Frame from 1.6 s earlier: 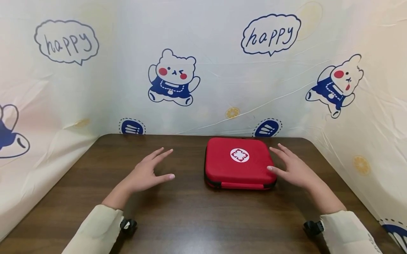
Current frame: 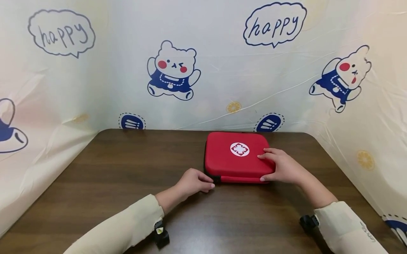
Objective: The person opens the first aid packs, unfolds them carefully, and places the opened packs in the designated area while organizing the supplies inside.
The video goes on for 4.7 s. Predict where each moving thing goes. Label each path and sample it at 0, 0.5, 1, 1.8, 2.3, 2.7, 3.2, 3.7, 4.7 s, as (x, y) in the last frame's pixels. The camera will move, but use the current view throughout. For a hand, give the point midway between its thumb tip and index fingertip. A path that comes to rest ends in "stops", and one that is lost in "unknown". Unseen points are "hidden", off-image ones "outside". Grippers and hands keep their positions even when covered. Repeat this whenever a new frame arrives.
left hand: (208, 186) (213, 187) (210, 186) (198, 180) (193, 167) (194, 157) (196, 157) (199, 171) (188, 163)
right hand: (254, 169) (255, 170) (255, 169) (256, 169) (256, 169) (257, 169) (261, 162) (260, 148) (254, 148)

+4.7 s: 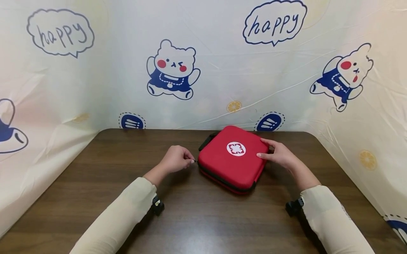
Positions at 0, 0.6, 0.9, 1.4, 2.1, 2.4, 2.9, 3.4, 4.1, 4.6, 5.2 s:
red zippered first aid case: (233, 158) (228, 161) stops
left hand: (188, 163) (189, 154) (189, 153) (187, 151) (184, 158) (185, 164) (186, 167) (178, 155) (179, 151) (177, 161) (180, 169)
right hand: (254, 147) (247, 146) (245, 146) (241, 146) (243, 164) (245, 158) (247, 151) (246, 151) (246, 150) (253, 152) (249, 153)

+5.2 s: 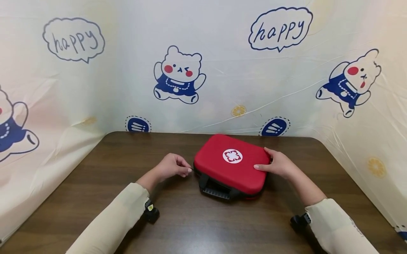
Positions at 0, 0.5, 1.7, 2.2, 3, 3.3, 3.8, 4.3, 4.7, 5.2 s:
left hand: (185, 172) (184, 171) (184, 154) (183, 154) (179, 171) (186, 176) (189, 183) (187, 180) (187, 170) (191, 176)

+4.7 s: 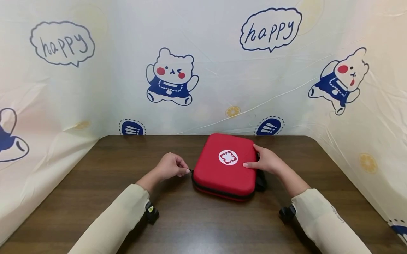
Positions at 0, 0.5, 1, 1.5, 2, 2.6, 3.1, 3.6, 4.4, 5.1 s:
red zippered first aid case: (226, 167) (228, 165) (228, 164) (228, 165) (228, 165) (228, 165) (230, 165) (229, 164) (228, 161) (226, 157)
left hand: (182, 172) (186, 178) (186, 176) (192, 170) (203, 167) (213, 169) (227, 178) (227, 178) (224, 173) (206, 163)
right hand: (243, 154) (241, 150) (247, 152) (253, 156) (253, 156) (253, 156) (260, 162) (260, 171) (254, 171) (250, 171)

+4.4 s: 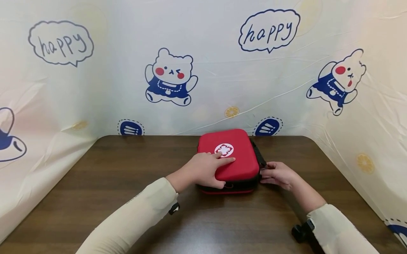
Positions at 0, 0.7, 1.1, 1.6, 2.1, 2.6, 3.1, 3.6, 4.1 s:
red zippered first aid case: (227, 162) (225, 157) (217, 159) (209, 159) (203, 160) (200, 162) (199, 163) (201, 167) (209, 174)
left hand: (223, 173) (205, 163) (191, 155) (176, 152) (160, 148) (145, 149) (135, 153) (136, 174) (143, 186)
right hand: (253, 171) (249, 171) (249, 168) (250, 168) (249, 169) (249, 169) (249, 169) (254, 171) (264, 177)

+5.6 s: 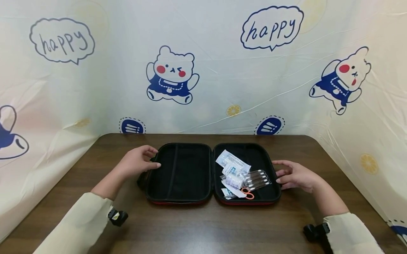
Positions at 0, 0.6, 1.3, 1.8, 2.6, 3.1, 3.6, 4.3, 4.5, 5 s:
wrapped white bandage roll: (233, 181) (233, 181) (233, 181) (234, 182) (235, 179) (222, 170) (206, 169) (176, 168) (169, 169) (157, 177)
left hand: (153, 159) (194, 164) (221, 174) (226, 179) (222, 176) (209, 168) (193, 167) (163, 166) (156, 168) (146, 175)

